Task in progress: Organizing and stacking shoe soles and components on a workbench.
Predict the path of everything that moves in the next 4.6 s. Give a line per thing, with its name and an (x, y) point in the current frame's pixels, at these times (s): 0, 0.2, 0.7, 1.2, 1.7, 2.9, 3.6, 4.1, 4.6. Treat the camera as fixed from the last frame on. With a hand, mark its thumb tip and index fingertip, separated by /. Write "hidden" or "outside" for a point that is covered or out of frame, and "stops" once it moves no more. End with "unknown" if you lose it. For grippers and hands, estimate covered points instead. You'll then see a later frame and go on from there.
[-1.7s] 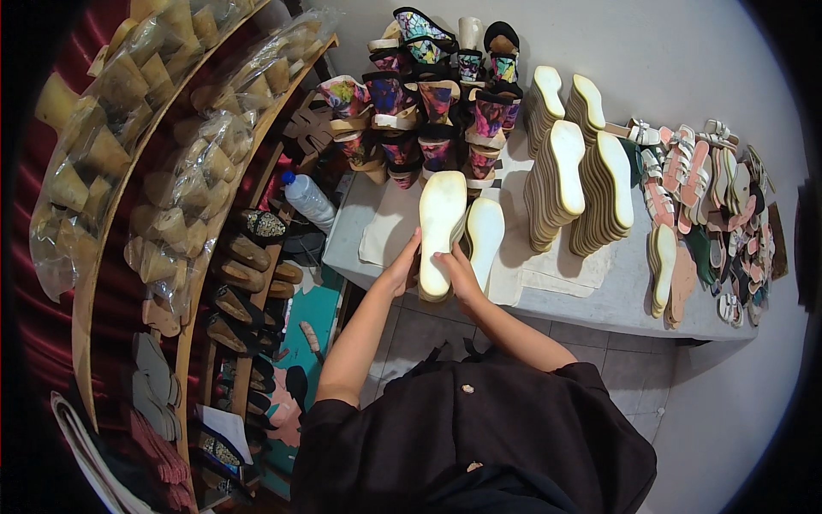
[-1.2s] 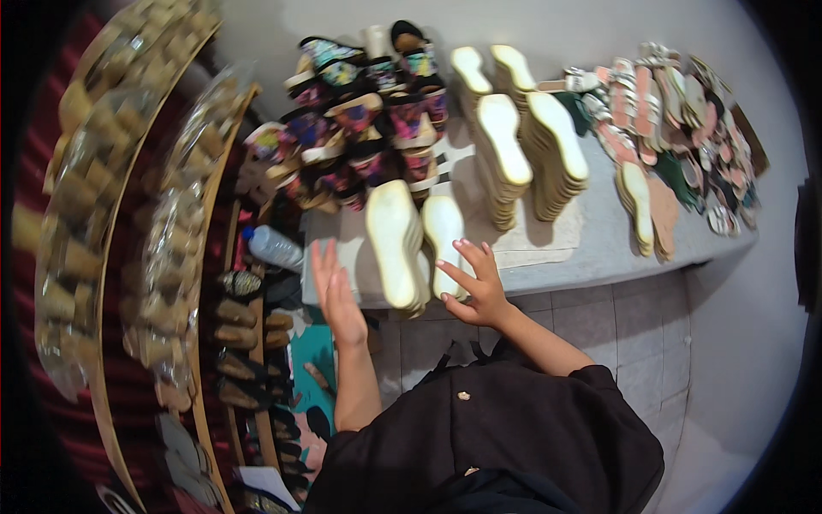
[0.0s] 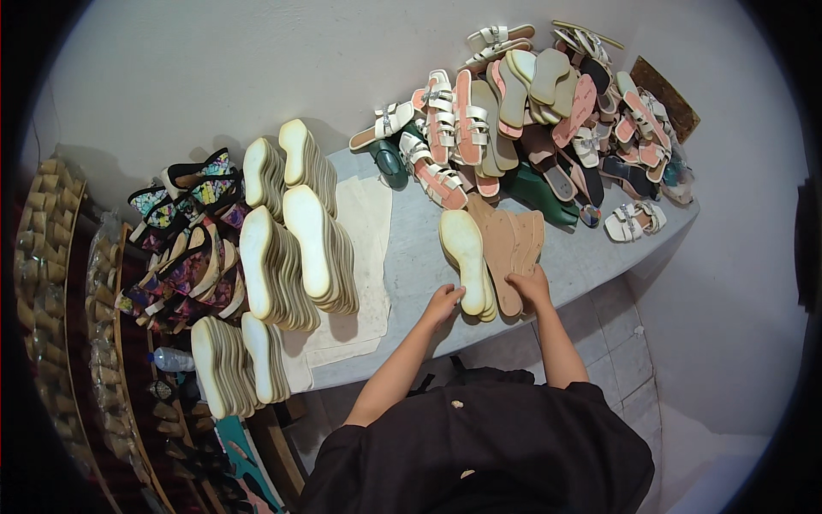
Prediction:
bundle of cream and tan shoe soles: (491, 261) (482, 249) (450, 260) (467, 250) (454, 272) (449, 277) (444, 293) (431, 301) (439, 291)
left hand: (461, 289)/(453, 289) (464, 290)/(459, 286) (466, 277)/(462, 281) (463, 260)/(441, 258) (449, 278)/(468, 275) (449, 301)/(453, 307) (440, 309)/(431, 304) (429, 305)/(412, 300) (438, 283)/(409, 284)
right hand: (507, 278)/(520, 270) (498, 274)/(523, 245) (472, 262)/(485, 239) (472, 261)/(482, 254) (462, 288)/(474, 260) (468, 300)/(470, 252) (459, 306)/(472, 266) (457, 300)/(460, 277) (467, 284)/(468, 265)

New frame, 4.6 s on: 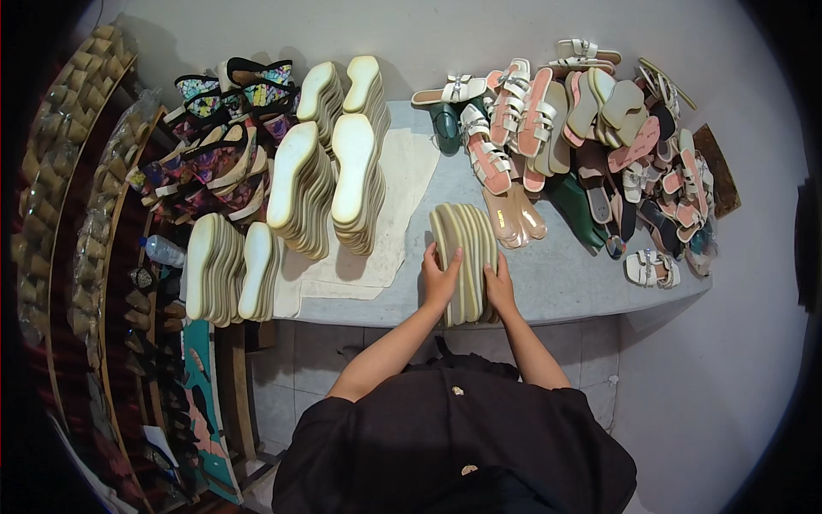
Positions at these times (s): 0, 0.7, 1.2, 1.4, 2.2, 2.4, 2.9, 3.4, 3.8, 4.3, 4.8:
bundle of cream and tan shoe soles: (462, 261) (459, 261) (458, 259) (453, 255) (456, 254) (454, 254) (455, 254) (469, 234) (472, 242) (470, 233) (464, 229)
left hand: (461, 254)/(432, 247) (440, 255)/(432, 239) (436, 248)/(427, 235) (433, 240)/(431, 228) (432, 249)/(429, 237) (432, 250)/(428, 237) (425, 240)/(436, 230) (422, 228)/(443, 218) (426, 232)/(443, 217) (431, 208)/(440, 200) (436, 210)/(450, 202)
right hand: (488, 266)/(494, 250) (491, 260)/(492, 247) (490, 257)/(490, 243) (478, 251)/(483, 238) (457, 264)/(480, 240) (458, 263)/(478, 240) (472, 255)/(483, 241) (515, 237)/(497, 222) (511, 253)/(495, 239) (508, 244)/(495, 229) (462, 250)/(476, 229)

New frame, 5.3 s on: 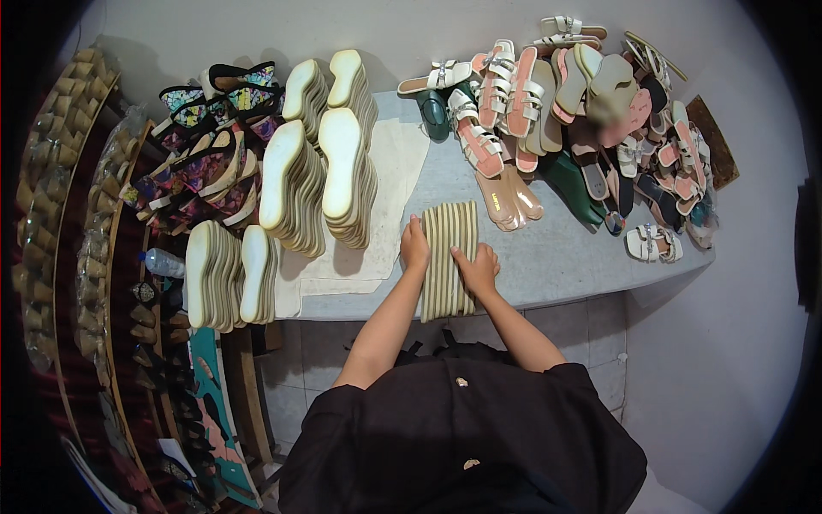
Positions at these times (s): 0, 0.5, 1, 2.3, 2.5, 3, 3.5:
bundle of cream and tan shoe soles: (448, 257) (457, 233) (442, 238) (451, 256) (453, 255) (482, 243) (293, 270)
left hand: (415, 217)/(422, 222) (433, 233)/(426, 213) (397, 251)/(405, 226) (435, 223)/(423, 218) (415, 226)/(420, 217) (471, 282)/(478, 243) (172, 319)/(167, 296)
right hand: (455, 253)/(475, 252) (464, 241)/(478, 223) (463, 273)/(479, 234) (459, 238)/(481, 222) (443, 249)/(477, 225) (487, 253)/(512, 222) (301, 293)/(300, 245)

